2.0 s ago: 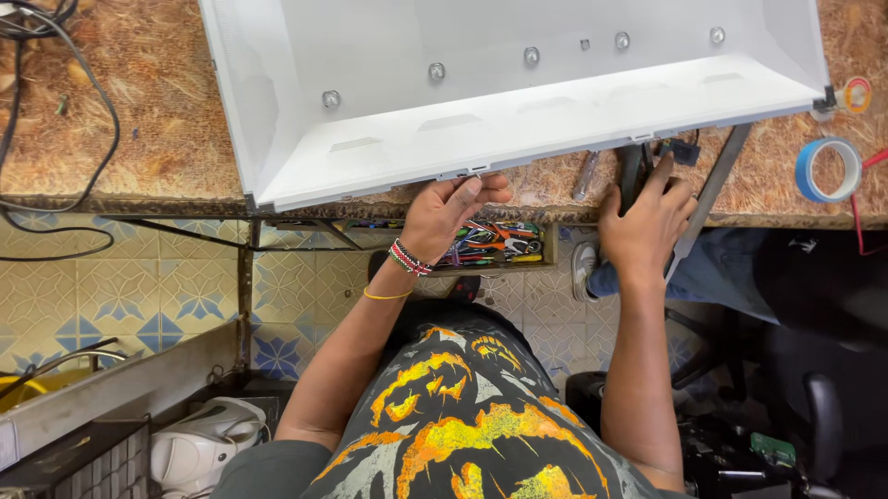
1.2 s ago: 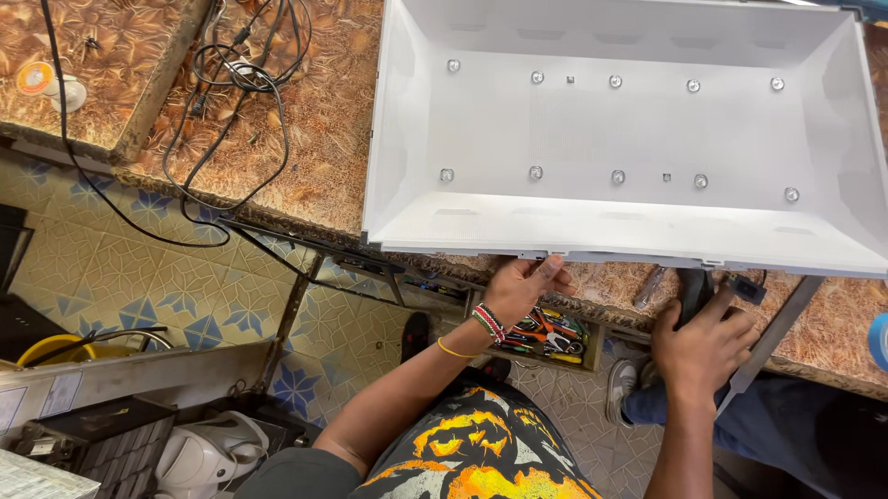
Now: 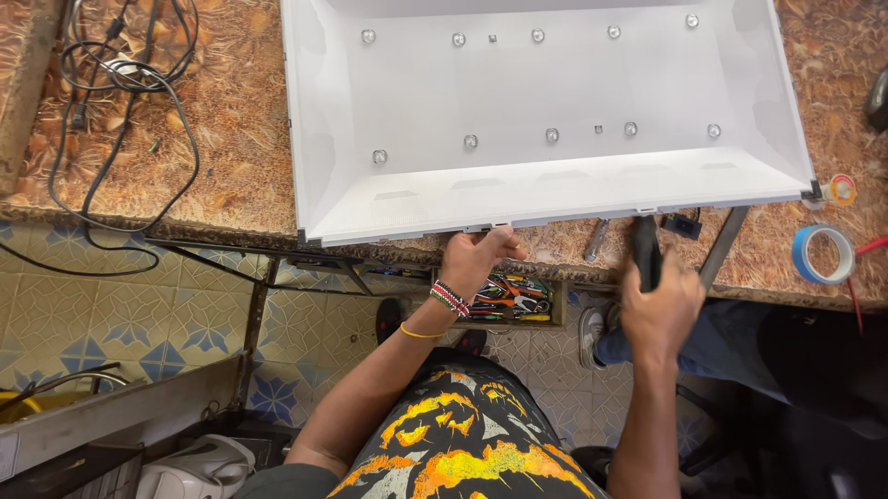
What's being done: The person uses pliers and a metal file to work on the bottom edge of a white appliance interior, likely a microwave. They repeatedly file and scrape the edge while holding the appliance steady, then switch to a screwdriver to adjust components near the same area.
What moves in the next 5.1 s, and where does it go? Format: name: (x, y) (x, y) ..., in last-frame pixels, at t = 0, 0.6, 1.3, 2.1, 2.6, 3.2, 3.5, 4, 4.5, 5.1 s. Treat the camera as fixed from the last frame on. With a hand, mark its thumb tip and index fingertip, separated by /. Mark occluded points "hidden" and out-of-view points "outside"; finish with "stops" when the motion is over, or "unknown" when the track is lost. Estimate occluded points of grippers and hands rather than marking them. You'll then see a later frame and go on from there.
green-handled cutting pliers: (645, 252) (753, 319) (801, 306) (686, 256) (611, 264) (573, 241) (559, 239) (558, 235) stops
white backlight panel with reflector sheet: (545, 90) (545, 93) (539, 92) (540, 95) (538, 97) (534, 123) (533, 125) (532, 131) (533, 138) (534, 150)
left hand: (515, 229)/(523, 242) (492, 235)/(512, 246) (481, 215)/(503, 244) (483, 229)/(509, 244) (481, 212)/(511, 234) (480, 214)/(513, 247) (484, 219)/(509, 248) (487, 225)/(501, 229) stops
right hand: (630, 268)/(669, 246) (740, 314)/(707, 335) (794, 282)/(735, 294) (657, 247)/(652, 244) (588, 263)/(597, 268) (574, 274)/(594, 258) (587, 252)/(597, 258) (581, 242)/(598, 249) (590, 242)/(600, 230) (573, 256)/(589, 235)

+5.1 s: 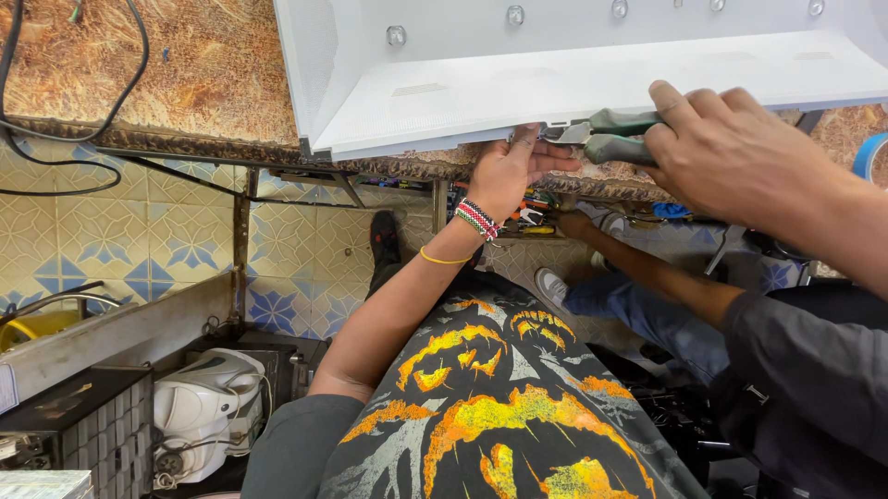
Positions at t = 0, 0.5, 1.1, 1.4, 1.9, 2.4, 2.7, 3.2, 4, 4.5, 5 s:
green-handled cutting pliers: (627, 137) (633, 132) (632, 131) (631, 130) (636, 127) (632, 134) (629, 143) (635, 227) (629, 233) (663, 223) (700, 154)
white backlight panel with reflector sheet: (610, 21) (611, 22) (608, 28) (594, 43) (612, 27) (607, 43) (601, 65) (630, 19) outside outside outside
left hand: (536, 126)/(557, 134) (538, 125)/(556, 153) (538, 125)/(562, 156) (539, 129)/(568, 160) (539, 128)/(550, 153) (539, 133)/(554, 153) (543, 126)/(514, 174) (566, 135)/(581, 149) (548, 149)/(562, 148) (533, 148)/(533, 139) (545, 135)/(553, 139)
right hand: (652, 167)/(673, 140) (670, 163)/(691, 143) (680, 123)/(700, 124) (688, 103)/(701, 104) (679, 91)/(683, 62) (654, 111)/(689, 113) (691, 116)/(697, 127) (636, 250)/(648, 234) (624, 264)/(589, 218) (653, 242)/(679, 197) (694, 171)/(740, 142)

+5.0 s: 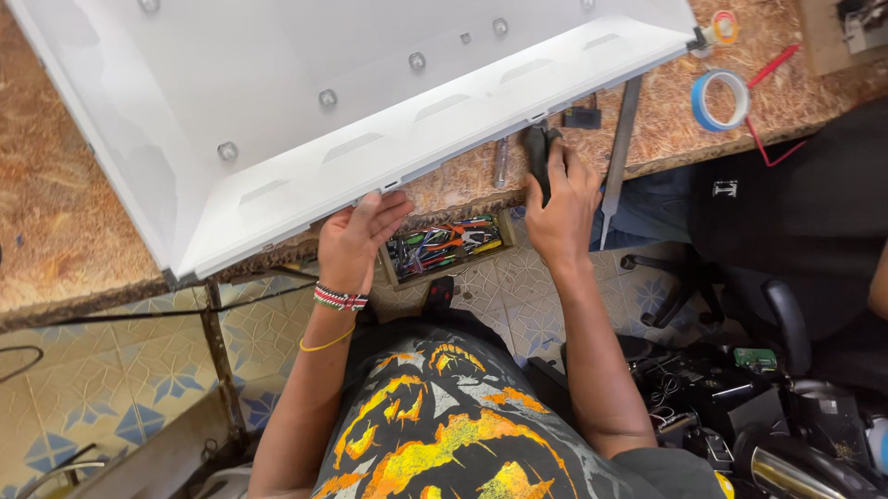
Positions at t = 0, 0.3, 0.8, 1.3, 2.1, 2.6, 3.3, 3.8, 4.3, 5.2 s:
flat metal file: (620, 150) (624, 138) (623, 138) (633, 150) (433, 239) (409, 230) (407, 219) (409, 221) (403, 213) (407, 214)
white backlight panel with reflector sheet: (400, 30) (386, 4) (386, 2) (384, 3) (385, 50) (387, 61) (388, 68) (362, 25) (354, 5) (373, 50)
left hand: (378, 194)/(392, 193) (366, 204)/(392, 197) (355, 197)/(393, 191) (337, 174)/(390, 187) (348, 189)/(386, 205) (349, 193)/(385, 205) (346, 189)/(371, 203) (329, 199)/(356, 231) (361, 198)/(330, 158) (374, 187)/(329, 142)
right hand: (532, 174)/(555, 139) (599, 162)/(636, 142) (611, 156)/(633, 146) (635, 162)/(630, 156) (455, 290)/(445, 251) (427, 274)/(410, 238) (419, 258)/(402, 222) (421, 253)/(407, 217) (416, 259)/(400, 217) (422, 268)/(415, 227)

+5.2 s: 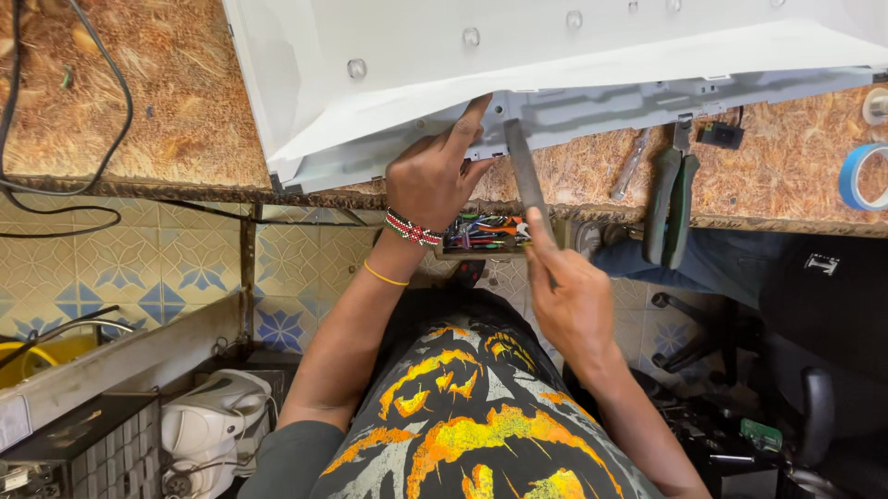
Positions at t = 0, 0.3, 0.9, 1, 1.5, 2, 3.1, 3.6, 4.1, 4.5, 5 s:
flat metal file: (531, 198) (549, 178) (539, 168) (551, 195) (528, 172) (554, 172) (532, 190) (542, 144) (529, 158) (532, 132) (525, 176)
white backlight panel with reflector sheet: (566, 14) (562, 28) (556, 40) (557, 30) (547, 57) (550, 38) (536, 41) (536, 49) (548, 37) (505, 40) outside
left hand: (499, 159)/(483, 100) (502, 153)/(481, 97) (500, 154)/(486, 100) (498, 153)/(483, 101) (498, 148)/(486, 103) (497, 143)/(486, 100) (505, 134)/(486, 89) (507, 137)/(486, 89) (506, 143)/(487, 92) (509, 138)/(486, 87) (505, 140)/(491, 79)
right hand: (527, 257)/(535, 214) (537, 239)/(548, 196) (530, 216)/(538, 176) (546, 258)/(557, 214) (516, 213)/(525, 174) (547, 232)/(559, 190) (529, 245)/(533, 202) (535, 195)/(542, 152) (530, 218)/(532, 172) (527, 185)/(536, 144) (520, 235)/(522, 195)

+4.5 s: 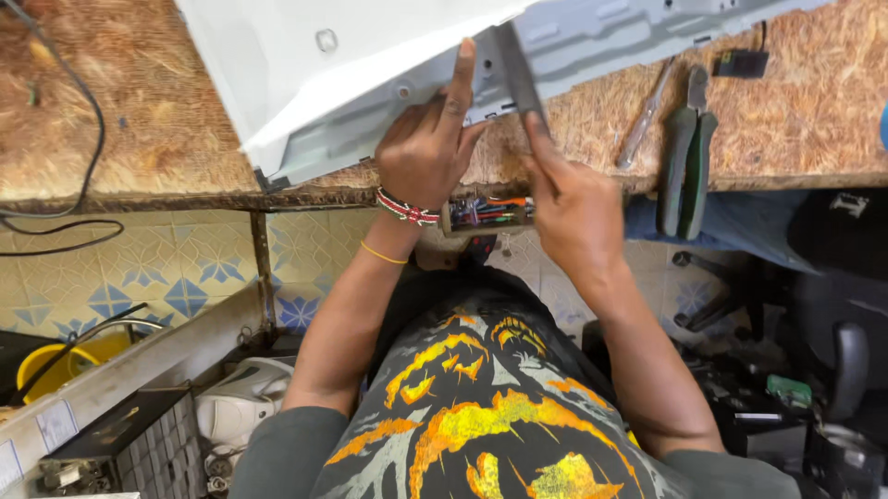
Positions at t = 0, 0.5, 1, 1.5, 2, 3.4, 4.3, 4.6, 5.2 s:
flat metal file: (527, 105) (522, 154) (532, 108) (527, 166) (538, 121) (536, 164) (540, 142) (541, 138) (529, 135)
white backlight panel with reflector sheet: (486, 6) outside outside outside outside outside outside outside (531, 7)
right hand: (525, 164)/(532, 118) (520, 218)/(521, 175) (526, 167)/(526, 123) (523, 226)/(524, 184) (531, 183)/(530, 135) (531, 223)/(531, 180) (540, 206)/(546, 154) (542, 202)/(548, 152) (526, 195)/(531, 144)

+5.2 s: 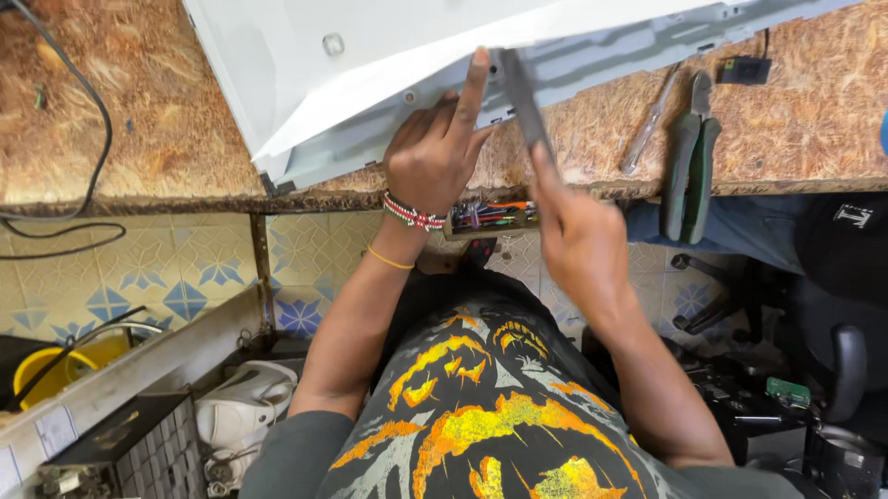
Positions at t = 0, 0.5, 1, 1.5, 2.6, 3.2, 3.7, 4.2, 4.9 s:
flat metal file: (536, 136) (538, 126) (533, 160) (525, 141) (526, 133) (562, 181) (532, 174) (597, 213) (578, 185)
white backlight panel with reflector sheet: (541, 8) outside outside (534, 7) outside outside outside outside outside
right hand: (533, 196)/(538, 145) (529, 174)/(534, 126) (524, 222)/(532, 177) (520, 203)/(527, 154) (520, 188)/(522, 141) (562, 241)/(572, 195) (528, 232)/(532, 186) (591, 268)/(596, 230) (577, 232)/(579, 197)

